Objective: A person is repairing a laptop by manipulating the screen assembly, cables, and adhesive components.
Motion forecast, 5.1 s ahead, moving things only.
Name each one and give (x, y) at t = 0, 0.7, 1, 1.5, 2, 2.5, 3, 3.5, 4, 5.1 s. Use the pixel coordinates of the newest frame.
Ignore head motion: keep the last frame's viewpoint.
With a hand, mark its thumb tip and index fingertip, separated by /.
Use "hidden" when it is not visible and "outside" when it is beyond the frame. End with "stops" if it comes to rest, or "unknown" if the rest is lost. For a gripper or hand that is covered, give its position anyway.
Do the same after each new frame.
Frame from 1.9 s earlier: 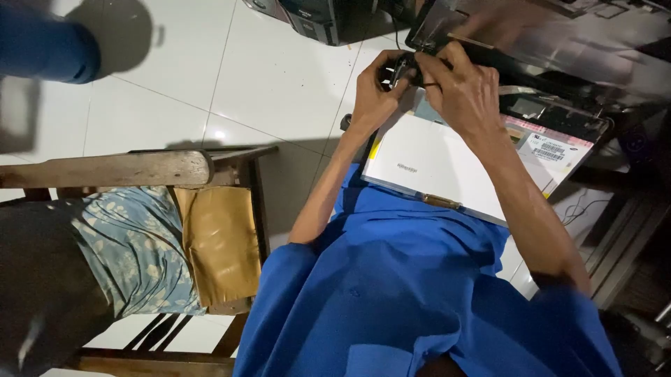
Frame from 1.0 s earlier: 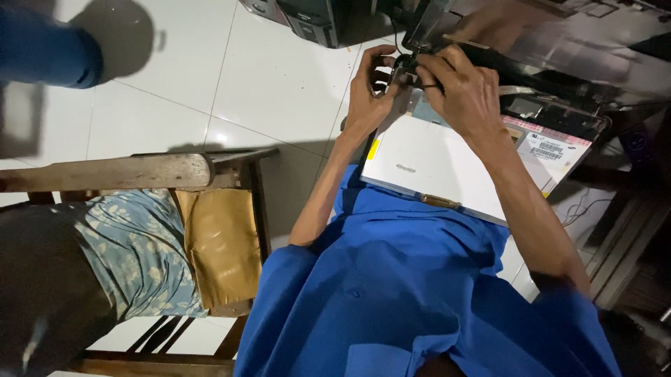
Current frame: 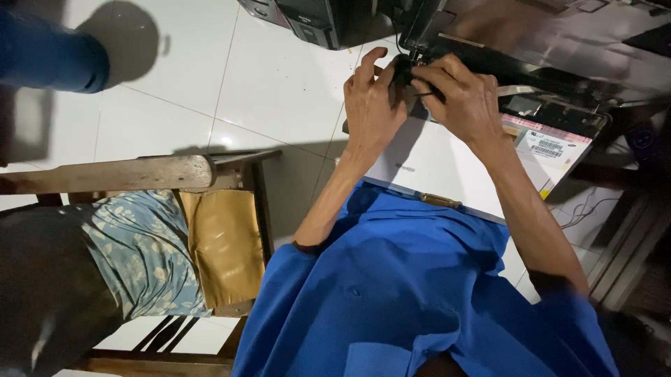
small thin screwdriver: (426, 94) (447, 66) (449, 64) (435, 74) stops
left hand: (397, 93)/(397, 61) (399, 87)/(404, 69) (403, 88)/(403, 73) (403, 88)/(404, 75) (401, 89)/(400, 81) (403, 78)/(407, 73) (400, 67)/(404, 57) (402, 69)/(401, 61) (405, 61)/(404, 62) (393, 68)/(400, 67)
right hand: (418, 80)/(417, 66) (461, 69)/(444, 57) (460, 67)/(450, 56) (441, 79)/(438, 71) (436, 86)/(434, 68) (436, 80)/(436, 72) (437, 80)/(437, 73) (437, 78)/(436, 72) (435, 77)/(436, 73) (442, 76)/(443, 72)

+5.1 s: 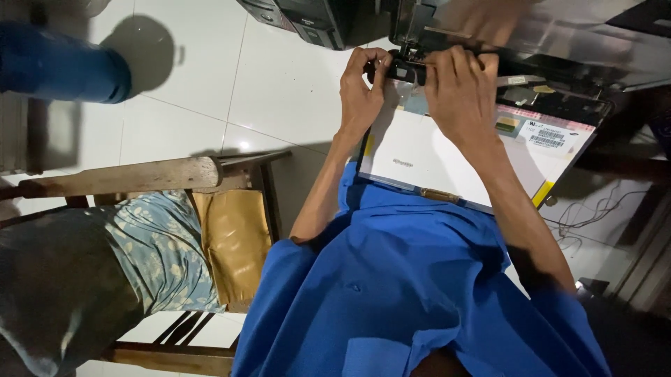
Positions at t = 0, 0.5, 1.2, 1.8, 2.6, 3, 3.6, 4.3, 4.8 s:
small thin screwdriver: (419, 64) (427, 72) (415, 69) (404, 66) (405, 66) hidden hidden hidden hidden
left hand: (381, 62)/(388, 61) (383, 63)/(388, 61) (373, 62)/(386, 60) (382, 63)/(383, 66) (381, 62)/(382, 63) (388, 71)/(375, 62) (379, 68)/(384, 53) (388, 69)/(378, 50) (388, 66)/(387, 57)
right hand: (430, 67)/(431, 63) (415, 79)/(441, 69) (404, 65)/(403, 44) (398, 64)/(400, 58) (407, 66)/(400, 54) (401, 69)/(398, 55) (404, 63)/(400, 53) (411, 63)/(404, 57) (410, 70)/(411, 52)

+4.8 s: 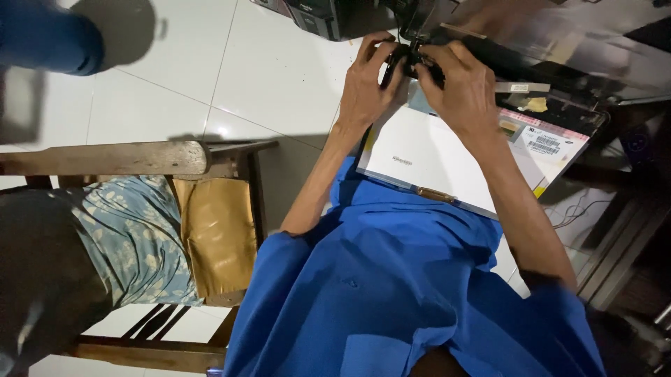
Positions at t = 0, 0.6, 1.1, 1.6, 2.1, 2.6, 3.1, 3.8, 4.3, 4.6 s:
small thin screwdriver: hidden hidden hidden hidden hidden hidden hidden (414, 70) (413, 79) (412, 87)
left hand: (400, 60)/(400, 50) (387, 65)/(402, 47) (391, 62)/(402, 49) (395, 61)/(406, 49) (395, 58)/(398, 48) (401, 53)/(400, 47) (394, 54)/(405, 45) (398, 52)/(404, 45) (394, 52)/(404, 45) (399, 50)/(398, 46)
right hand: (422, 67)/(425, 48) (423, 57)/(423, 45) (415, 79)/(428, 52) (424, 59)/(429, 45) (417, 63)/(424, 50) (411, 65)/(411, 57) (410, 61)/(412, 55) (410, 61)/(411, 55) (413, 64)/(411, 62) (414, 67)/(411, 67)

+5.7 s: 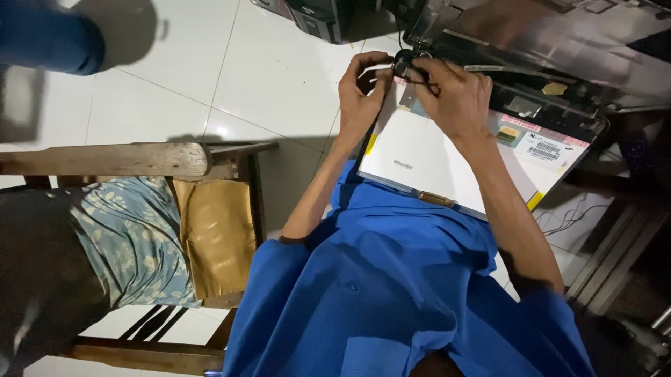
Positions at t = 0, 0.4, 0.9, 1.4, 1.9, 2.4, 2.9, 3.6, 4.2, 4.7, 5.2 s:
small thin screwdriver: (424, 83) (418, 75) (426, 70) (428, 73) (449, 72) (419, 91) (397, 105) (408, 106) (398, 108) (411, 84) (422, 76)
left hand: (385, 71)/(386, 56) (387, 73)/(395, 58) (388, 74)/(397, 62) (397, 54)/(407, 50) (406, 57)/(409, 50) (408, 58)/(407, 52) (401, 54)/(397, 49) (405, 56)/(406, 52) (405, 52)/(412, 50) (407, 56)/(407, 57) (395, 58)/(395, 52)
right hand: (413, 71)/(417, 62) (414, 69)/(412, 62) (421, 66)/(417, 55) (422, 72)/(417, 56) (446, 67)/(436, 58) (424, 84)/(416, 74) (415, 84)/(410, 69) (409, 89)/(410, 71) (401, 93)/(409, 68) (426, 75)/(417, 77) (420, 62)/(421, 43)

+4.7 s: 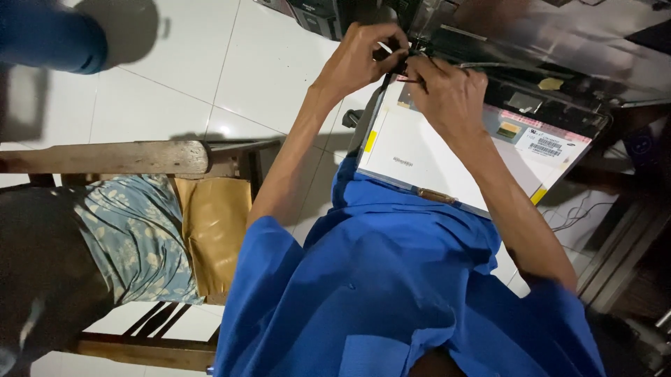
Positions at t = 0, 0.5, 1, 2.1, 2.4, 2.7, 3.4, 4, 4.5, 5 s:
small thin screwdriver: (410, 81) (421, 72) (422, 71) (425, 71) (423, 75) (422, 74) (424, 78) (424, 75) (420, 66) (422, 67)
thin black cable: (404, 38) (400, 37) (394, 35) (391, 33) (389, 31) (387, 30) (393, 33) (393, 33) (393, 33) (388, 34)
left hand: (405, 52)/(405, 53) (394, 55)/(394, 48) (399, 59)/(398, 47) (404, 71)/(395, 48) (405, 66)/(394, 47) (401, 59)/(397, 44) (398, 61)/(398, 45) (398, 58)/(405, 47) (372, 48)/(378, 37) (392, 55)/(403, 49)
right hand: (425, 71)/(416, 74) (419, 58)/(420, 39) (417, 54)/(417, 52) (419, 52)/(419, 48) (415, 55)/(413, 44) (418, 54)/(414, 43) (417, 56)/(419, 52) (417, 57)/(422, 48) (416, 56)/(420, 48) (419, 53)/(413, 42)

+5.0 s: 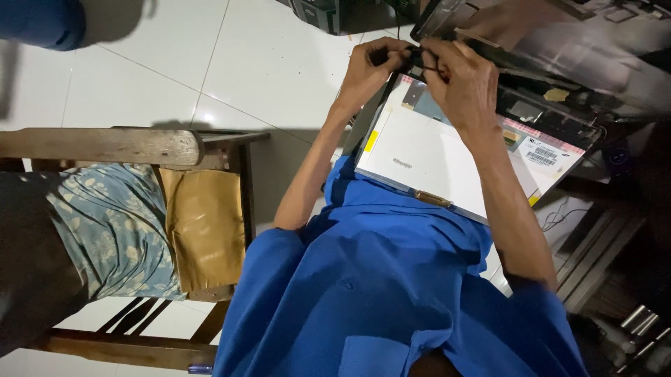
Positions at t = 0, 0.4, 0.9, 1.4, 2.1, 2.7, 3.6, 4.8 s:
small thin screwdriver: (432, 69) (421, 69) (420, 65) (426, 63) (425, 71) (445, 80) (448, 74) (441, 76)
left hand: (401, 54)/(412, 49) (412, 51)/(399, 55) (409, 51)/(413, 50) (406, 50)/(415, 45) (400, 70)/(410, 42) (408, 59)/(406, 49) (417, 49)/(412, 43) (416, 58)/(416, 46)
right hand: (430, 54)/(425, 43) (433, 54)/(426, 58) (426, 50)/(424, 45) (446, 43)/(430, 43) (433, 47)/(422, 46) (440, 62)/(440, 50) (426, 82)/(452, 70) (443, 54)/(444, 57)

